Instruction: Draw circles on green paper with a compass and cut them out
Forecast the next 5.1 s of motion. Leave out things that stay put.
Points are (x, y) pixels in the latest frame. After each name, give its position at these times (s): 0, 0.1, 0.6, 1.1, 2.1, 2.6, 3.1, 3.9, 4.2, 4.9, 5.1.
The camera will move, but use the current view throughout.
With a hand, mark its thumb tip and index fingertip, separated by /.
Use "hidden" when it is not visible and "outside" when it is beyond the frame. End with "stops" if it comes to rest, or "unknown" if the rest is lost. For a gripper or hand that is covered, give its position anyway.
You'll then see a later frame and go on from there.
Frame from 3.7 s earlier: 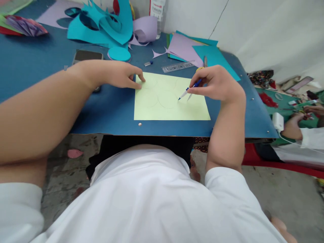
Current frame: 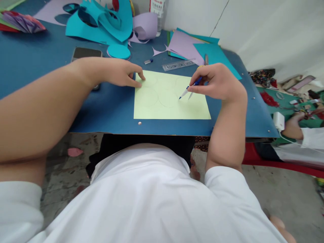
blue and white drawing compass: (190, 87) (190, 87) (190, 87) (190, 88) (195, 88) (196, 87) (195, 87) (192, 89) (192, 92) stops
right hand: (182, 95)/(191, 89) (182, 94)/(191, 89) (182, 94)/(192, 89) (182, 94)/(193, 88) (185, 88)/(202, 85) (187, 88)/(199, 81) (186, 86)/(201, 81) (190, 79)/(197, 85) (187, 87)/(197, 83) (190, 78)/(199, 84) (188, 78)/(200, 82)

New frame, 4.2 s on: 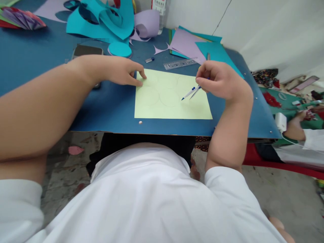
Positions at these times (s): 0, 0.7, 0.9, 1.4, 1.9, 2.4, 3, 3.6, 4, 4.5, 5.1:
blue and white drawing compass: (193, 91) (196, 92) (196, 92) (198, 90) (193, 90) (191, 89) (197, 85) (202, 97) (192, 93) (193, 96) (204, 95)
left hand: (142, 84)/(142, 79) (146, 84)/(142, 78) (142, 84)/(140, 79) (141, 83)/(141, 78) (149, 86)/(144, 79) (144, 85)/(144, 79) (146, 86)/(144, 79) (148, 86)/(145, 79) (146, 86)/(146, 79) (147, 86)/(146, 80) (144, 86)/(146, 80)
right hand: (189, 86)/(199, 83) (192, 77)/(201, 83) (190, 77)/(202, 82) (191, 77)/(195, 82) (193, 78)/(194, 83) (188, 78)/(193, 83) (203, 73)/(203, 81) (204, 88)/(205, 99) (196, 76)/(197, 88) (196, 85)/(201, 96) (211, 85)/(217, 88)

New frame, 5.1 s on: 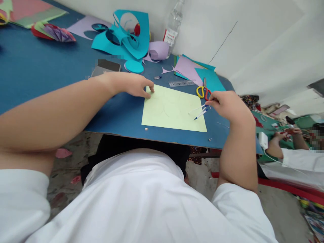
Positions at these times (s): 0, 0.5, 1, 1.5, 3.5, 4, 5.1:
blue and white drawing compass: (201, 111) (196, 101) (193, 110) (191, 103) hidden (190, 85) (189, 86)
left hand: (151, 98)/(152, 92) (150, 99)/(152, 92) (150, 99)/(152, 93) (150, 99)/(152, 93) (151, 98)/(148, 93) (151, 97)/(148, 86) (153, 100)/(153, 85)
right hand: (207, 103)/(212, 106) (197, 98)/(194, 98) (204, 108)/(200, 112) (201, 100)/(192, 104) unknown

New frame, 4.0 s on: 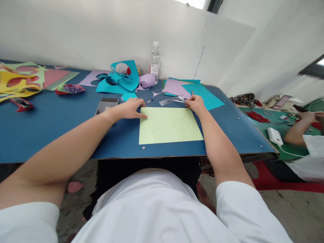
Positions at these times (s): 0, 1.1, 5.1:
left hand: (148, 118)/(145, 110) (149, 121)/(149, 107) (150, 124)/(151, 119)
right hand: (183, 103)/(188, 101) (182, 106)/(183, 103) (177, 104)/(183, 105)

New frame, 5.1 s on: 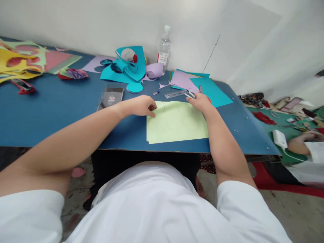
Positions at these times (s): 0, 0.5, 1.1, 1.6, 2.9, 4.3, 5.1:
blue and white drawing compass: (190, 95) (188, 98) (216, 87) (209, 88) (195, 92) (192, 96) (174, 92)
light green paper sheet with drawn circles: (176, 121) (171, 118) (195, 81) (190, 87) (192, 84) stops
left hand: (154, 117)/(155, 111) (152, 105)/(158, 94) (152, 98)/(150, 89) (153, 106)/(152, 101) (152, 105)/(151, 101) (150, 108)/(147, 102) (154, 119)/(148, 103)
right hand: (183, 98)/(189, 100) (181, 105)/(186, 103) (201, 91)/(205, 89) (197, 88)/(200, 91) (190, 95)/(194, 100) (187, 101)/(192, 102) (174, 95)/(176, 99)

